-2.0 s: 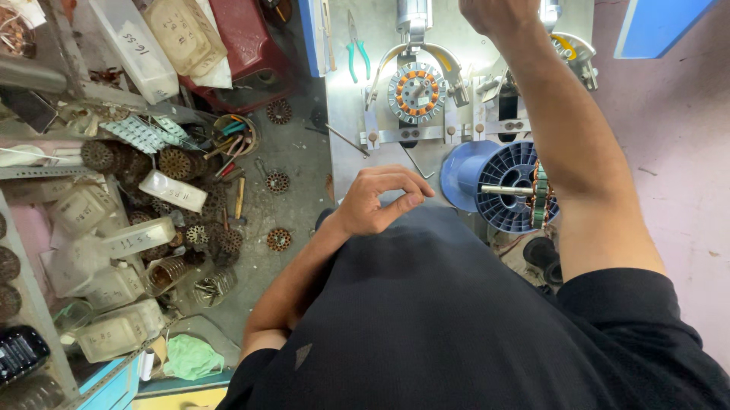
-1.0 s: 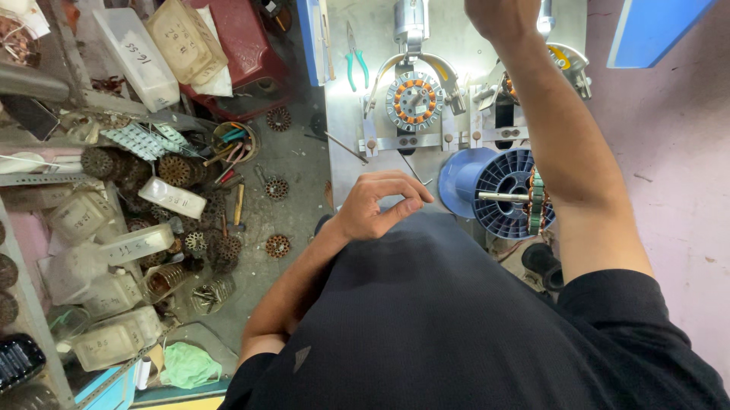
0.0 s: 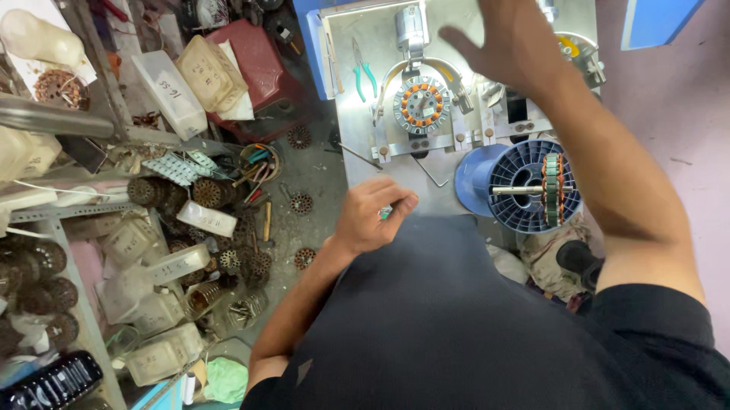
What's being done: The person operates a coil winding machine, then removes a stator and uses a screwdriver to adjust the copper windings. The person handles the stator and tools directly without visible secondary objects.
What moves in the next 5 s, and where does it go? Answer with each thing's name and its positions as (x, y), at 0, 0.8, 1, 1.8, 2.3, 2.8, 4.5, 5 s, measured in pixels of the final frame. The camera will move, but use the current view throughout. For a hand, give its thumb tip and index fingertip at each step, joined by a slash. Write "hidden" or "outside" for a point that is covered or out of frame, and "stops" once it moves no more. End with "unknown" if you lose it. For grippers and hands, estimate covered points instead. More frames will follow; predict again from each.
left hand: (415, 197)/(412, 196) (385, 209)/(377, 193) (389, 216)/(385, 196) (375, 208)/(365, 200) (373, 211)/(365, 202) (407, 160)/(414, 163) (363, 194)/(362, 192) (353, 195)/(354, 194)

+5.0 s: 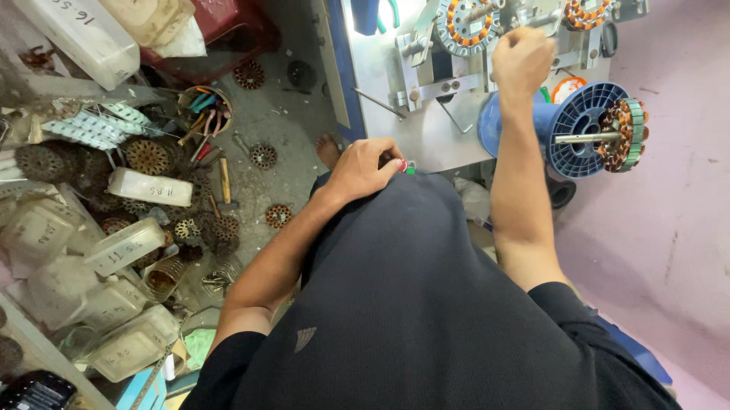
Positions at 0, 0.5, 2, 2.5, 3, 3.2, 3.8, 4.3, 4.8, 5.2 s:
small silver hex key: (452, 118) (452, 118) (452, 118) (452, 118) (452, 118) (452, 118) (449, 125) (458, 93) (461, 88) (465, 81)
left hand: (400, 163)/(397, 160) (397, 162)/(393, 158) (384, 155)/(383, 151) (392, 154)/(389, 149) (399, 153)/(396, 148) (402, 154)/(399, 149) (447, 104)/(449, 106) (441, 53)/(440, 51) (427, 55)/(426, 55) (425, 53)/(426, 53)

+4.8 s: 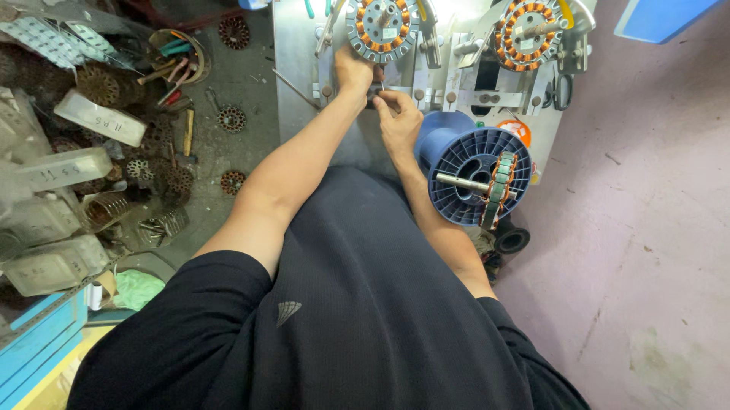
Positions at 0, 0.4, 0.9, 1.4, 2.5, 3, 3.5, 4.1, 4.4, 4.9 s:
small silver hex key: (380, 89) (384, 83) (382, 81) (377, 79) (375, 95) (360, 124) (368, 131) (357, 119) stops
long dark hex key: (295, 89) (295, 89) (295, 89) (295, 89) (295, 89) (295, 89) (295, 84) (304, 56) stops
green copper-wound stator with shaft: (498, 189) (498, 189) (498, 189) (498, 189) (498, 189) (498, 189) (498, 189) (498, 189) (498, 189) (528, 179)
left hand: (373, 47)/(374, 47) (372, 45)/(375, 46) (376, 44)/(378, 47) (380, 53)/(379, 51) (374, 50)/(375, 46) (285, 85)/(270, 89) (277, 69)/(271, 62) (288, 77)/(282, 72) (391, 159)/(398, 132) (523, 195)/(533, 164)
right hand: (378, 98)/(383, 90) (384, 92)/(386, 89) (382, 93)/(384, 93) (378, 94)/(380, 93) (383, 85)/(374, 94) (371, 134)/(368, 136) (366, 146)/(364, 151) (393, 192)/(397, 183) (487, 216)/(487, 218) (584, 178)/(590, 175)

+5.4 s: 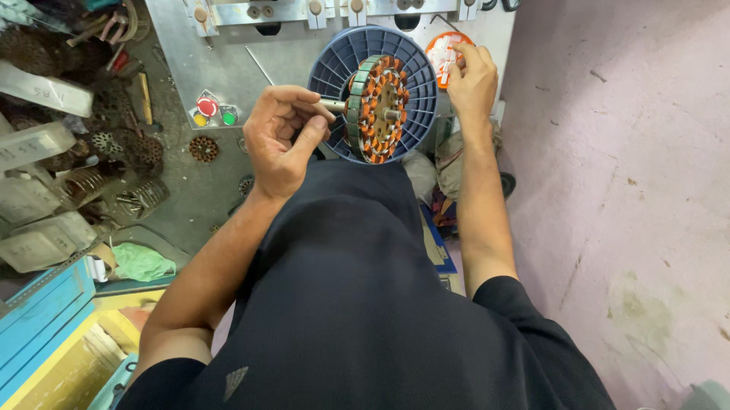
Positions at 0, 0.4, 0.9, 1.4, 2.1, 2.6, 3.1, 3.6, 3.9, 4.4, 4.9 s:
green copper-wound stator with shaft: (376, 109) (375, 108) (380, 99) (390, 87) (390, 87) (390, 87) (390, 87) (376, 116) (373, 114) (375, 115) (364, 111)
small white insulation paper piece: hidden (461, 63) (467, 69) (347, 151) (290, 135) (282, 111) (269, 109) (280, 101) (270, 98) (253, 95) (265, 92)
left hand: (319, 118)/(312, 97) (320, 122)/(313, 105) (340, 132)/(338, 109) (340, 157)/(333, 144) (277, 141)/(268, 125) (272, 114)/(263, 93) (262, 111)/(248, 86) (259, 105)/(260, 70) (249, 107)/(260, 74) (269, 109)/(268, 82) (259, 101)/(264, 70)
right hand: (452, 66)/(455, 50) (457, 65)/(463, 51) (468, 74)/(471, 66) (358, 145)/(362, 143) (311, 134)/(315, 131) (299, 114)/(298, 114) (287, 110)/(282, 102) (291, 107)/(274, 100) (286, 104)/(259, 97) (264, 108)/(244, 94) (267, 98)/(264, 89)

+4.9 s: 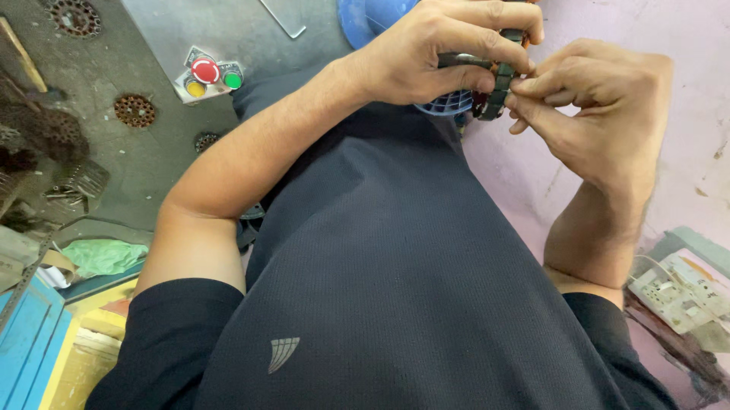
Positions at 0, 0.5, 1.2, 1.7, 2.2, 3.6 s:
green copper-wound stator with shaft: (502, 74) (494, 77) (493, 71) (492, 58) (477, 51) (468, 45)
small white insulation paper piece: (513, 87) (504, 100) hidden hidden hidden hidden
left hand: (491, 96)/(520, 63) (478, 119)/(522, 52) (472, 118)/(515, 45) (469, 81)/(504, 42) (468, 80)/(500, 32) outside
right hand: (512, 93)/(522, 85) (508, 102)/(520, 79) (499, 83)/(518, 72) (503, 82)/(520, 64) (494, 73)/(504, 71) (385, 178)/(388, 171)

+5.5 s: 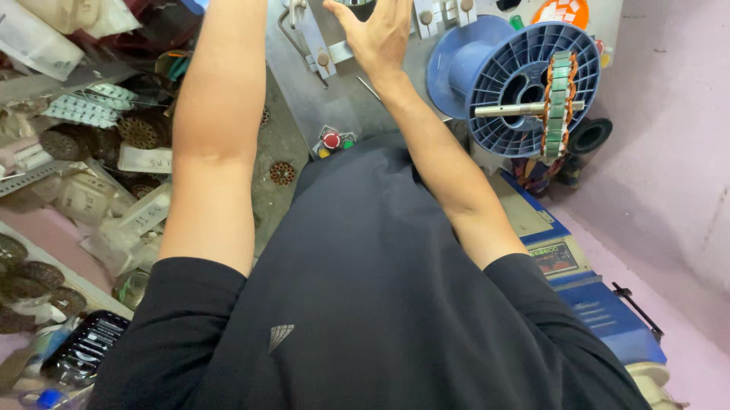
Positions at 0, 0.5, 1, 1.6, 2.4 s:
small silver hex key: (368, 88) (368, 88) (368, 88) (376, 89) (402, 98)
right hand: (329, 4)/outside (336, 3)/outside (366, 42)/(386, 2) (386, 102)/(393, 97) (507, 149)/(513, 132)

